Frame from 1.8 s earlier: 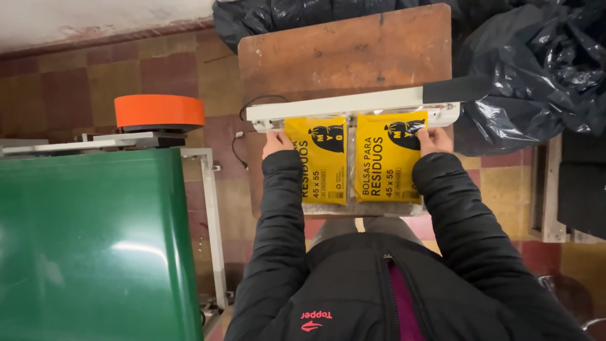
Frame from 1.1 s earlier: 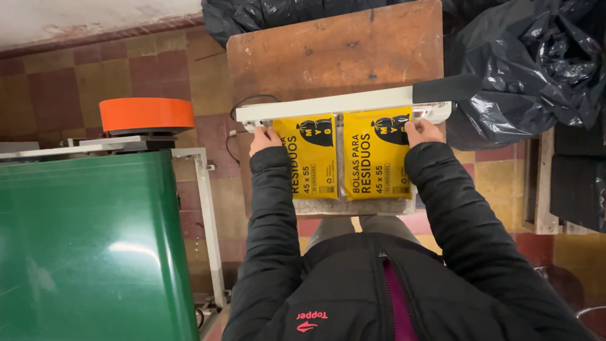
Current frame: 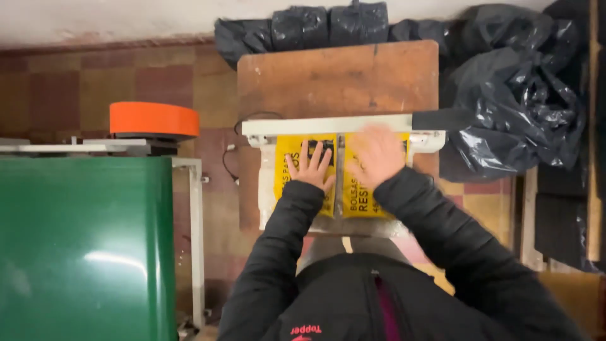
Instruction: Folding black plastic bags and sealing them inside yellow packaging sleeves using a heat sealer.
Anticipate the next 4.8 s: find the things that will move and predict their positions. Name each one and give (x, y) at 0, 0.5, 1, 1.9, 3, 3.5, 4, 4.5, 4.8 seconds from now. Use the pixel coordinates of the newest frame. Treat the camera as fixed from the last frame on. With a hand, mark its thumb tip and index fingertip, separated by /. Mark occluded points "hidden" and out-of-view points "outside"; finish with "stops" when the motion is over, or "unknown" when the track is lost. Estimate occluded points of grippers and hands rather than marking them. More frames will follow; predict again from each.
yellow pack of trash bags: (305, 175) (305, 175) (305, 175) (305, 175) (305, 175) (313, 173) (311, 172) (315, 173) (302, 190)
white heat sealer arm with black handle: (358, 124) (347, 125) (340, 127) (339, 127) (343, 126) (346, 127) (334, 128) (342, 130) (342, 130)
left hand: (335, 175)/(329, 146) (337, 174)/(330, 147) (339, 174)/(329, 146) (396, 195)/(393, 159) (300, 180)/(280, 165) (301, 171)/(277, 161) (301, 166)/(280, 156) (308, 166)/(302, 155) (293, 196)/(281, 181)
right hand: (351, 160)/(356, 133) (374, 121)/(384, 110) (374, 124)/(383, 114) (374, 123)/(385, 114) (377, 124)/(387, 115) (378, 125)/(387, 117) (372, 118)/(383, 112) (392, 169)/(406, 158) (388, 184)/(385, 168)

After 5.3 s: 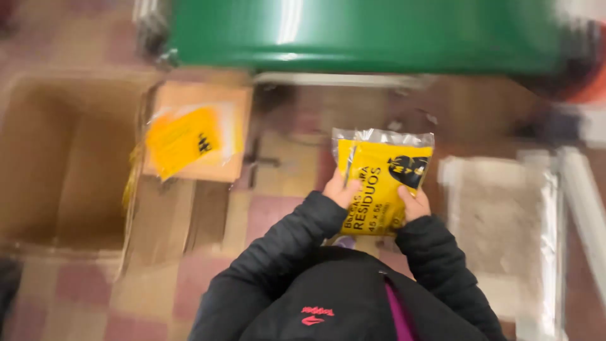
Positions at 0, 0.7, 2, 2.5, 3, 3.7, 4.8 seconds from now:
yellow pack of trash bags: (365, 187) (7, 167) (91, 191) hidden hidden hidden hidden
yellow pack of trash bags: (386, 188) (35, 161) (99, 192) hidden hidden hidden hidden
left hand: (360, 184)/(356, 164) (30, 188)/(9, 190) (82, 200)/(68, 194) (34, 163)/(28, 158) (223, 53)/(220, 39) outside outside
right hand: (399, 190)/(396, 178) (198, 153)/(198, 149) (255, 179)/(259, 182) (251, 170)/(253, 173) (316, 48)/(316, 47) outside/(330, 1) outside

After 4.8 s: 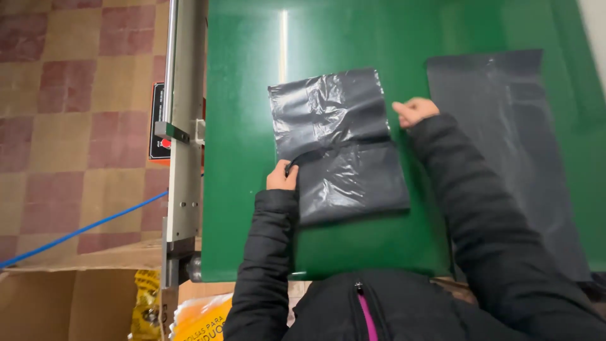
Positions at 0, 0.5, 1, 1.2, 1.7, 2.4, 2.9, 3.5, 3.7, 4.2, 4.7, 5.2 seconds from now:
black plastic bags: (338, 146) (338, 140) (346, 182) (346, 184) (344, 181) (358, 204) (358, 199) stops
black plastic bags: (507, 161) (507, 161) (507, 161) (507, 161) (507, 161) (507, 161) (488, 160) (493, 177) (458, 159) (443, 168) (470, 190) (473, 199)
left hand: (297, 166)/(291, 165) (290, 162)/(284, 161) (283, 163)/(278, 162) (274, 161)/(272, 157) (317, 198)/(303, 167) (322, 191)/(325, 193) (484, 287)/(513, 274) (494, 215)/(487, 212) (455, 175)/(445, 168) (445, 174)/(440, 169) (443, 169)/(431, 162) (472, 167)/(469, 154)
right hand: (392, 109)/(404, 125) (363, 89)/(370, 84) (402, 181)/(394, 176) (419, 178)/(402, 171) (373, 183)/(377, 160) (382, 226)/(378, 219) (562, 252)/(602, 264) outside (564, 129)/(582, 122) (511, 108)/(531, 105) (581, 167)/(592, 155) (586, 207)/(579, 194)

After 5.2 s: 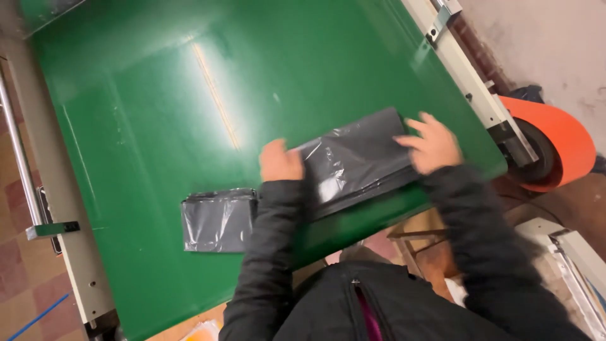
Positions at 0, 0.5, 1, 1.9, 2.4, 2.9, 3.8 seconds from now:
black plastic bags: (352, 163) (346, 158) (355, 178) (365, 153) (368, 150) (371, 148) (389, 194)
yellow printed packaging sleeve: hidden hidden hidden outside outside outside (301, 142)
left hand: (299, 148)/(288, 139) (333, 209)/(315, 168) (342, 204)/(340, 198) (272, 280)/(273, 283) (210, 339)/outside outside (330, 167)/(327, 165)
right hand: (404, 144)/(391, 136) (387, 149)/(399, 118) (377, 214)/(367, 207) (358, 161)/(359, 153) unknown

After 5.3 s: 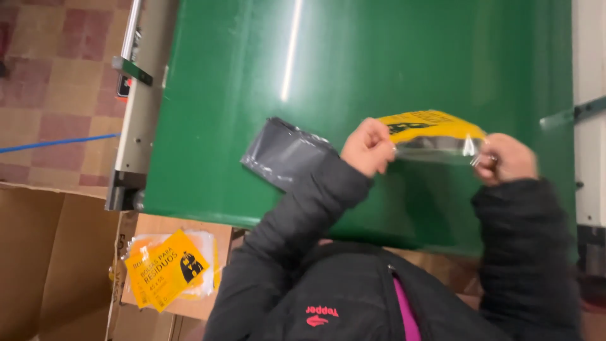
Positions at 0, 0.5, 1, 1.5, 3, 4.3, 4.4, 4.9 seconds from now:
black plastic bags: (287, 156) (304, 168) (322, 175) (335, 188) (297, 217) hidden hidden hidden
yellow printed packaging sleeve: (431, 131) (414, 161) stops
yellow printed packaging sleeve: (170, 269) (170, 269) (172, 271) (177, 263) (290, 132) (390, 135) (391, 144) (390, 151)
left hand: (387, 152)/(382, 147) (283, 141)/(275, 130) (181, 248)/(180, 249) (178, 246)/(180, 247) (302, 178)/(301, 176) (368, 172)/(368, 164) (389, 185)/(391, 176) (441, 178)/(440, 136)
right hand: (490, 147)/(487, 159) (334, 164)/(340, 134) (317, 172)/(326, 160) (337, 192)/(343, 183) (309, 206)/(318, 195) (461, 159)/(458, 162) (460, 173)/(460, 175) (456, 181)/(458, 184)

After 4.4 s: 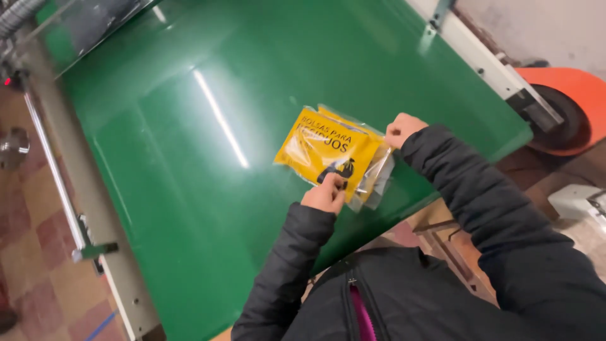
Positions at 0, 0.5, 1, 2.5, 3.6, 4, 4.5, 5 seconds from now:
yellow printed packaging sleeve: (352, 154) (352, 154) (362, 154) outside outside outside outside outside
yellow printed packaging sleeve: (327, 151) (341, 147) (355, 159) (588, 298) (577, 275) (578, 276) outside outside
left hand: (340, 189)/(336, 181) (376, 151)/(349, 122) (373, 169)/(361, 141) (596, 256)/(580, 251) (604, 235)/(586, 228) outside/(590, 230) outside outside
right hand: (387, 136)/(388, 137) (394, 141)/(398, 140) (403, 146)/(404, 146) outside outside outside outside outside

